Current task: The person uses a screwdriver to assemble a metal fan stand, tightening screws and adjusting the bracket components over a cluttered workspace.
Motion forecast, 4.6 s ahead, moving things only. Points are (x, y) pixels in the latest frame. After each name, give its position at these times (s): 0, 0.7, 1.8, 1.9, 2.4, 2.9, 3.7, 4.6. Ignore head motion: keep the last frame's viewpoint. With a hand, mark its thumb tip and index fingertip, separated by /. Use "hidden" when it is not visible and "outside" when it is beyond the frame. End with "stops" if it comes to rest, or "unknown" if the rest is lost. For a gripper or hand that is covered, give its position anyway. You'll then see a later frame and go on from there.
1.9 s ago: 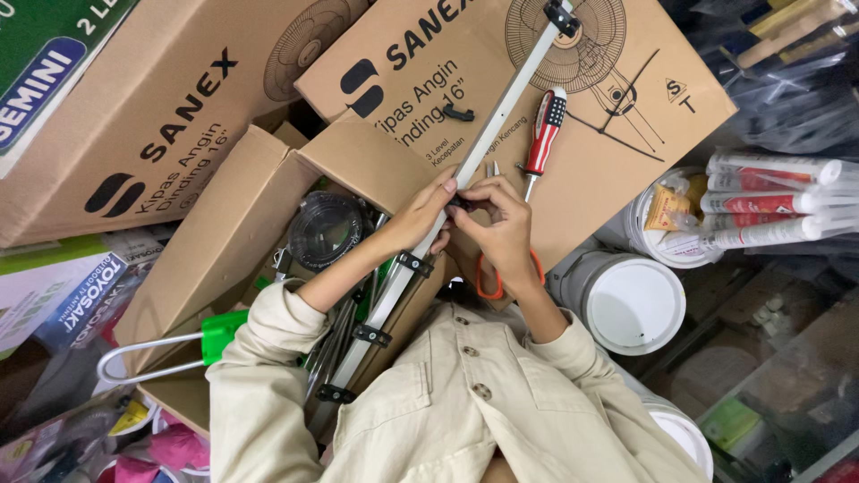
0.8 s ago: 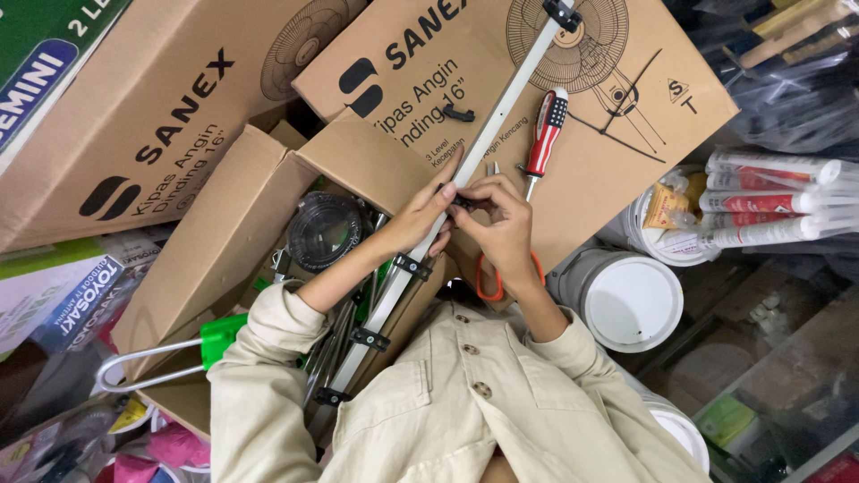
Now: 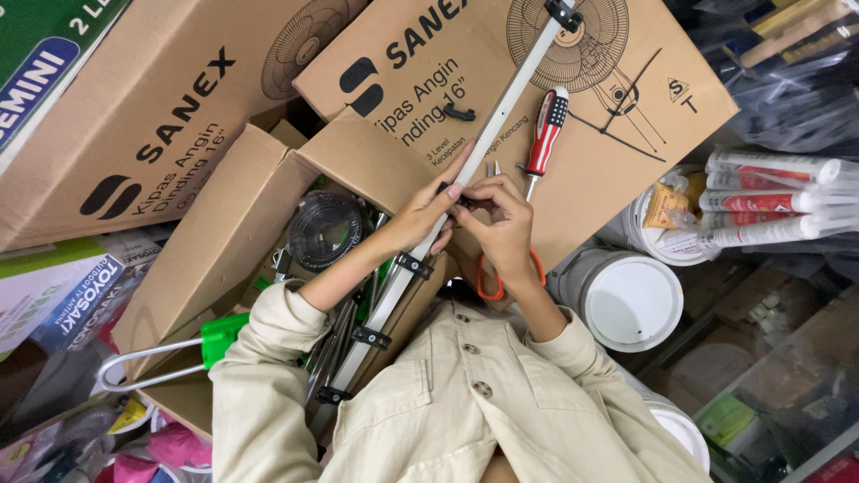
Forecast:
right hand: (456, 207)/(464, 195) (535, 176)/(539, 163) (475, 204)/(474, 193) (471, 202)/(471, 190) (470, 197)/(465, 187) (468, 200)/(461, 191) (466, 195)/(462, 189) (462, 206)/(456, 194)

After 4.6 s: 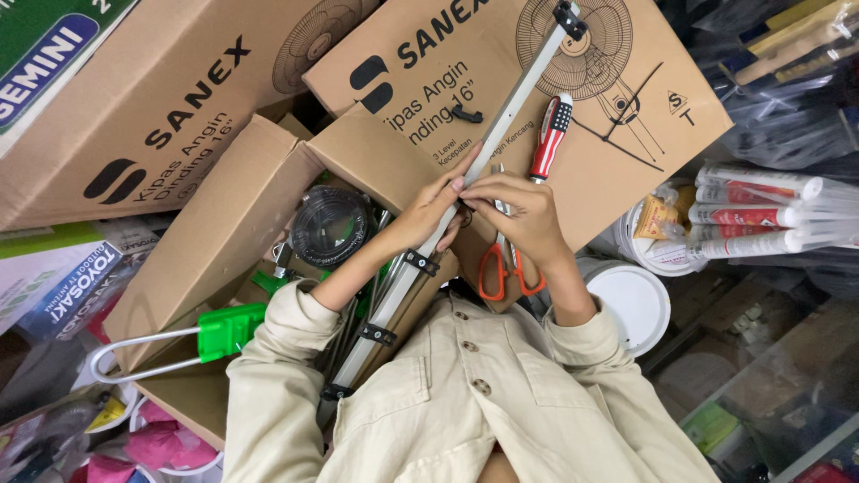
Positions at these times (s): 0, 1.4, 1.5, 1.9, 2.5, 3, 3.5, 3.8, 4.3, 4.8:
stars-and-stripes screwdriver: (545, 153) (545, 153) (545, 153) (551, 162) (667, 177) (577, 162) (552, 181) (552, 223) (539, 200) (563, 231)
right hand: (475, 204)/(470, 192) (547, 140)/(594, 117) (536, 137)/(592, 107) (547, 137)/(568, 111) (686, 180)/(721, 119) (571, 169)/(612, 96) (535, 189)/(582, 125) (512, 202)/(590, 154) (590, 213)/(570, 134) (542, 235)/(570, 195)

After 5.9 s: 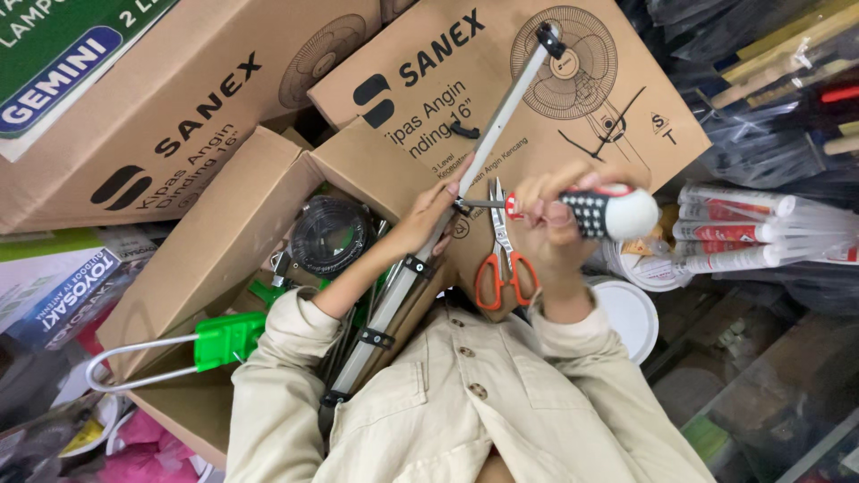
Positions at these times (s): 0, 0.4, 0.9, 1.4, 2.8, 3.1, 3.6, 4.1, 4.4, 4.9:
stars-and-stripes screwdriver: (564, 211) (553, 195) (568, 203) (545, 215) (533, 217) (543, 246) (554, 231) (552, 207) (552, 216) (555, 221)
left hand: (455, 185)/(473, 160) (460, 190)/(479, 161) (461, 189)/(478, 160) (456, 184)/(471, 154) (454, 185)/(469, 158) (457, 188)/(474, 158) (456, 185)/(471, 155) (444, 180)/(464, 151) (435, 198)/(447, 182) (445, 217)/(452, 193)
right hand: (552, 214)/(585, 181) (552, 235)/(547, 207) (577, 252)/(564, 210) (519, 234)/(538, 204) (497, 245)/(504, 213) (583, 315)/(542, 280) (582, 253)/(561, 222) (570, 237)/(549, 208) (575, 251)/(552, 219) (580, 253)/(555, 221)

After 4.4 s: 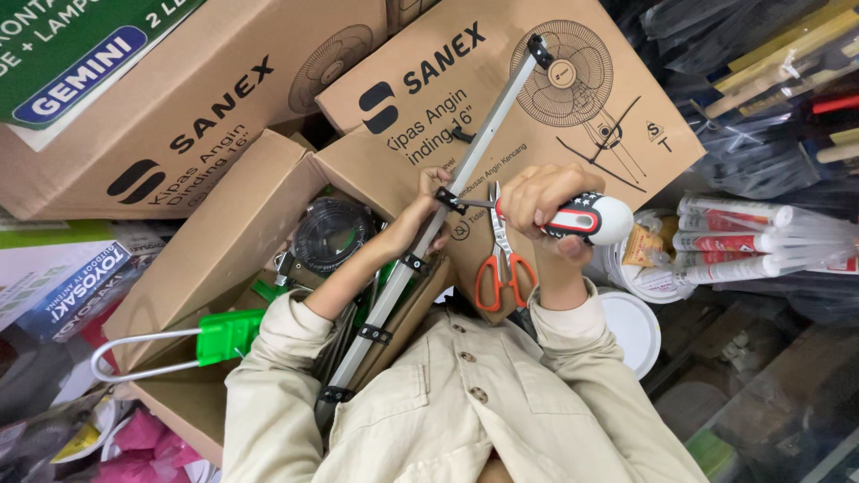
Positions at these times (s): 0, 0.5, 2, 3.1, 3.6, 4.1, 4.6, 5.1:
stars-and-stripes screwdriver: (548, 213) (551, 218) (527, 181) (539, 184) (539, 209) (533, 221) (526, 190) (530, 178)
left hand: (435, 201)/(446, 185) (444, 220)/(451, 196) (453, 220)/(454, 208) stops
right hand: (570, 246)/(548, 217) (575, 249)/(551, 220) (519, 210)/(511, 189) (527, 209)/(519, 182) (528, 234)/(523, 207) (514, 251)/(510, 223) (559, 222)/(508, 197) (509, 208)/(516, 163)

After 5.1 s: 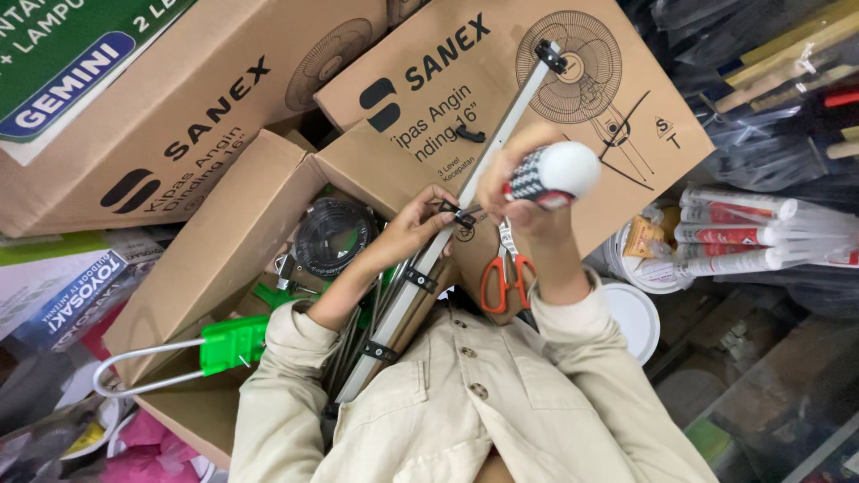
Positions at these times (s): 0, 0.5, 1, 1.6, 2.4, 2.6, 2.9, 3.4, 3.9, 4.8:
stars-and-stripes screwdriver: (532, 182) (552, 221) (531, 186) (555, 178) (559, 215) (551, 174) (540, 210) (543, 194) (538, 190) (527, 190)
right hand: (511, 213)/(518, 167) (524, 207)/(550, 196) (524, 233)/(522, 214) (533, 194)/(534, 166) (571, 205)/(579, 190) (567, 188)/(556, 157) (550, 249)/(538, 225) (535, 221)/(535, 182) (518, 225)/(519, 197) (508, 236)/(507, 212)

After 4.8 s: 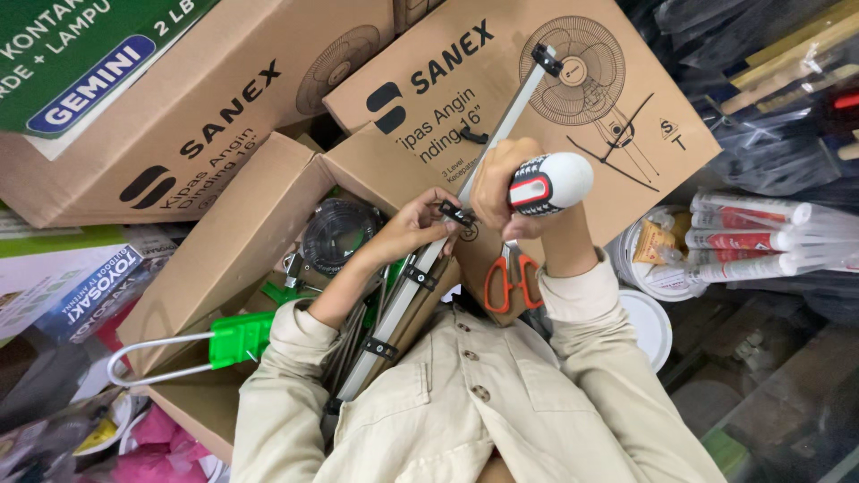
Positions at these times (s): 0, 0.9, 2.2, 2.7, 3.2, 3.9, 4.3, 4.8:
stars-and-stripes screwdriver: (528, 188) (514, 186) (597, 198) (580, 186) (552, 217) (571, 197) (564, 211) (566, 202)
right hand: (508, 234)/(508, 210) (492, 229)/(499, 212) (640, 233)/(586, 188) (608, 221)/(560, 184) (577, 272)/(568, 241) (651, 230)/(613, 198) (614, 201)/(623, 190) (626, 237)/(599, 215)

